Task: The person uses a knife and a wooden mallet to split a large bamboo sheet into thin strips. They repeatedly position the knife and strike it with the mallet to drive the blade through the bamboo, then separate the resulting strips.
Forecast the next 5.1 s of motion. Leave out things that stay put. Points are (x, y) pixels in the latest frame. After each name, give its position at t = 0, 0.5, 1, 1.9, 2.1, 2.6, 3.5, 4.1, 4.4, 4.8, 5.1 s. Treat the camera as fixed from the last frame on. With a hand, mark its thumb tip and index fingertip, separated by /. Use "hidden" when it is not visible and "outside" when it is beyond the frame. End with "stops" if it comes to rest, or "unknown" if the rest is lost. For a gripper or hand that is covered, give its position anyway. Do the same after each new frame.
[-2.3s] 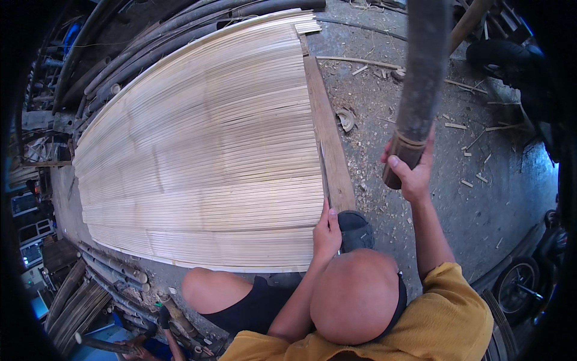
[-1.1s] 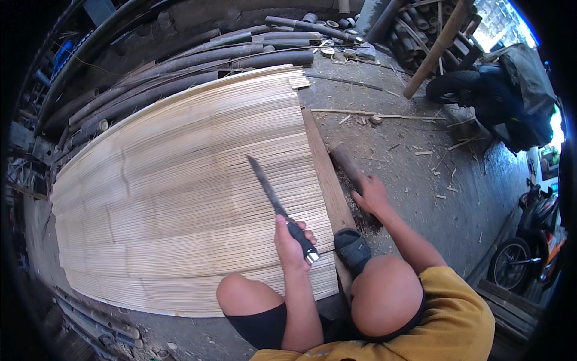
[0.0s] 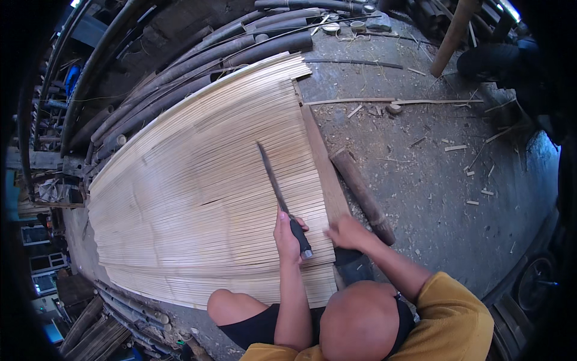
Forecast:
long knife with black handle: (282, 203) (272, 220) (274, 198) (315, 176) (317, 183) (317, 187) (320, 188) (314, 194) (323, 191) (323, 205) (318, 204)
thick brown bamboo mallet: (362, 196) hidden hidden (360, 193) (361, 187) (459, 50) (383, 59) (305, 133) (357, 110) (503, 79) (323, 130)
left hand: (281, 212)/(285, 201) (276, 228)/(273, 219) (274, 204)/(272, 196) (315, 174)/(311, 167) (317, 185)/(312, 178) (321, 192)/(315, 184) (323, 194)/(318, 187) (321, 200)/(319, 193) (322, 197)/(317, 188) (326, 209)/(319, 200) (324, 212)/(318, 203)
right hand: (326, 231)/(330, 219) (274, 98)/(281, 88) (269, 123)/(268, 105) (369, 236)/(384, 208) (369, 232)/(383, 204) (433, 66)/(441, 24) (378, 115)/(385, 48) (344, 179)/(345, 150) (349, 174)/(354, 133) (481, 88)/(470, 41) (355, 177)/(360, 147)

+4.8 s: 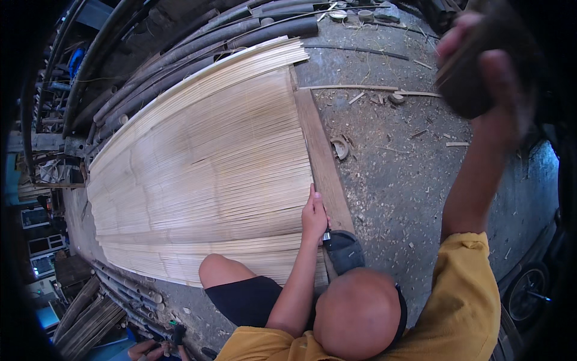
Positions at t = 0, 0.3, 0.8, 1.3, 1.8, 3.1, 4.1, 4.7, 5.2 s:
long knife with black handle: (315, 190) (310, 189) (311, 195) (314, 197) (316, 202) (260, 208) (275, 199) (273, 202) (292, 179)
thick brown bamboo mallet: (491, 59) (312, 114) (370, 59) (307, 115) (474, 83) (367, 135) stops
flattened pale bamboo sheet: (200, 162) (200, 162) (200, 162) (200, 162) (200, 162) (187, 168) (199, 147) (199, 147) (200, 158)
left hand: (317, 193)/(311, 185) (315, 197)/(310, 188) (317, 203)/(311, 193) (316, 204)/(311, 195) (318, 210)/(312, 201) (257, 222)/(258, 206) (276, 207)/(271, 197) (282, 214)/(275, 205) (293, 189)/(287, 178)
right hand: (469, 69)/(461, 25) (346, 163)/(353, 133) (375, 117)/(389, 62) (338, 175)/(344, 137) (414, 122)/(423, 77) (283, 150)/(301, 136) (293, 114)/(308, 103) (287, 86)/(292, 77) (361, 150)/(376, 130)

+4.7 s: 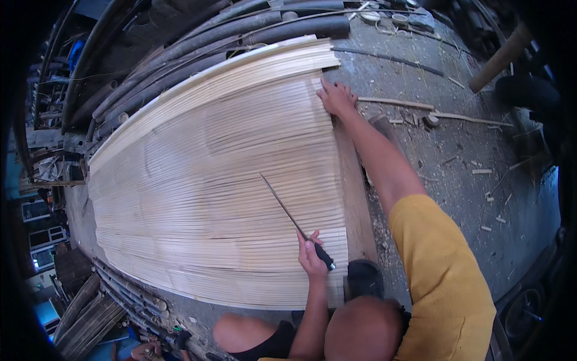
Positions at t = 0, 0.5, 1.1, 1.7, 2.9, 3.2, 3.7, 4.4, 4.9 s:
long knife with black handle: (298, 226) (322, 205) (343, 183) (337, 182) (340, 193) (338, 185) (344, 198) (342, 198) (340, 193)
thick brown bamboo mallet: (389, 140) (397, 157) (395, 156) (385, 99) (516, 135) (371, 77) (552, 117) (542, 110) (358, 103)
flattened pale bamboo sheet: (216, 162) (227, 194) stops
left hand: (308, 241)/(299, 228) (324, 217)/(317, 202) (345, 188)/(338, 174) (340, 190)/(334, 177) (343, 198)/(338, 187) (341, 193)/(342, 185) (347, 206)/(340, 193) (348, 205)/(342, 192) (353, 206)/(344, 193)
right hand: (319, 93)/(324, 82) (397, 177)/(414, 156) (408, 203)/(425, 183) (419, 184)/(434, 143) (442, 155)/(456, 120) (394, 163)/(397, 132) (553, 170)/(547, 107) unknown

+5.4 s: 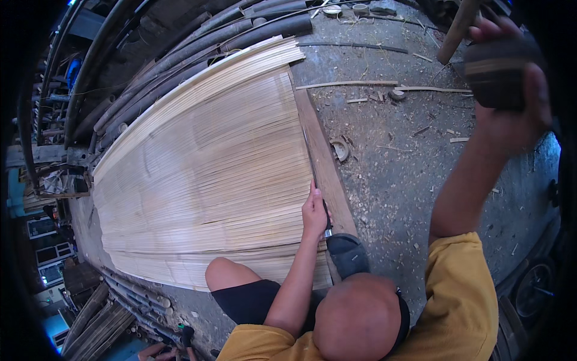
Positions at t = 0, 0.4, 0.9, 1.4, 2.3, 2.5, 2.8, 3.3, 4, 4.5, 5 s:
long knife with black handle: (315, 183) (314, 182) (317, 189) (320, 187) (317, 194) (313, 198) (321, 197) (320, 199) (327, 195) (319, 203) (318, 201)
thick brown bamboo mallet: (505, 72) (305, 88) (527, 82) (311, 68) (322, 72) (450, 68) (326, 116) (520, 126) (356, 104) (400, 134) (514, 93)
left hand: (320, 189)/(315, 180) (316, 188)/(311, 177) (321, 194)/(316, 185) (321, 192)/(316, 182) (320, 203)/(316, 193) (319, 205)/(314, 195) (321, 194)/(318, 185) (323, 205)/(318, 196) (329, 204)/(322, 194) (322, 210)/(318, 201) (319, 208)/(315, 199)
right hand: (500, 84)/(489, 36) (340, 142)/(343, 112) (527, 78)/(499, 28) (338, 140)/(342, 110) (351, 138)/(356, 109) (430, 95)/(422, 42) (346, 167)/(355, 140) (402, 134)/(408, 94) (356, 176)/(358, 156) (369, 162)/(377, 129) (460, 132)/(464, 73)

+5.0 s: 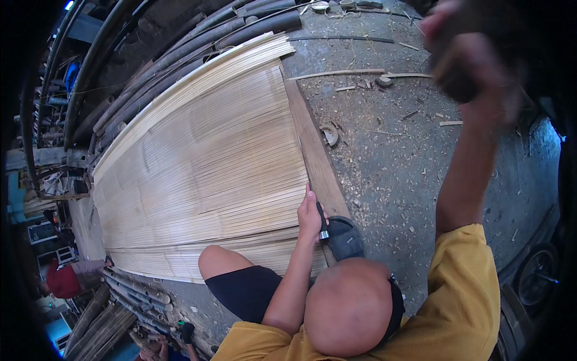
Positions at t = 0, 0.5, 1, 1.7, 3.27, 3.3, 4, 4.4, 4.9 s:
long knife with black handle: (310, 186) (309, 183) (308, 195) (310, 195) (308, 200) (305, 202) (259, 210) (246, 201) (300, 171)
thick brown bamboo mallet: (473, 45) (318, 113) (417, 59) (423, 57) (355, 129) (358, 132) (300, 135) stops
flattened pale bamboo sheet: (197, 159) (197, 159) (197, 159) (197, 159) (197, 159) (197, 159) (189, 166) (187, 152) (191, 152)
left hand: (310, 192)/(307, 185) (309, 190)/(308, 183) (311, 202)/(308, 193) (313, 201)/(310, 194) (304, 207)/(312, 206) (301, 207)/(307, 203) (254, 225)/(265, 214) (242, 230)/(257, 216) (302, 176)/(297, 165)
right hand: (424, 88)/(423, 36) (339, 172)/(344, 144) (393, 92)/(389, 42) (390, 92)/(390, 43) (366, 178)/(373, 156) (371, 177)/(379, 156) (281, 127)/(291, 122) (261, 71)/(264, 68) (345, 134)/(359, 115)

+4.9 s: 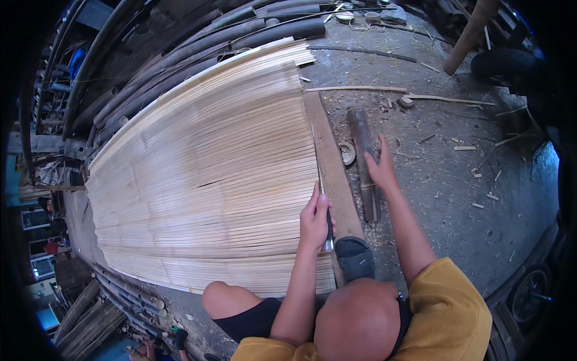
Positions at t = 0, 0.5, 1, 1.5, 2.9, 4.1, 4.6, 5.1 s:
long knife with black handle: (322, 190) (323, 167) (322, 176) (327, 172) (324, 198) (325, 203) (324, 202) (325, 210)
thick brown bamboo mallet: (364, 164) (374, 153) (459, 70) (440, 112) (447, 77) (462, 136) (383, 170) (452, 114)
left hand: (325, 195)/(319, 182) (327, 171)/(320, 163) (329, 185)/(321, 174) (329, 179)/(322, 170) (328, 202)/(321, 193) (328, 210)/(321, 200) (331, 205)/(324, 195) (329, 217)/(322, 208)
right hand: (367, 154)/(382, 135) (362, 197)/(382, 175) (425, 92)/(440, 64) (362, 145)/(374, 103) (423, 104)/(426, 60) (388, 158)/(408, 106) (366, 193)/(368, 157) (394, 155)/(409, 100)

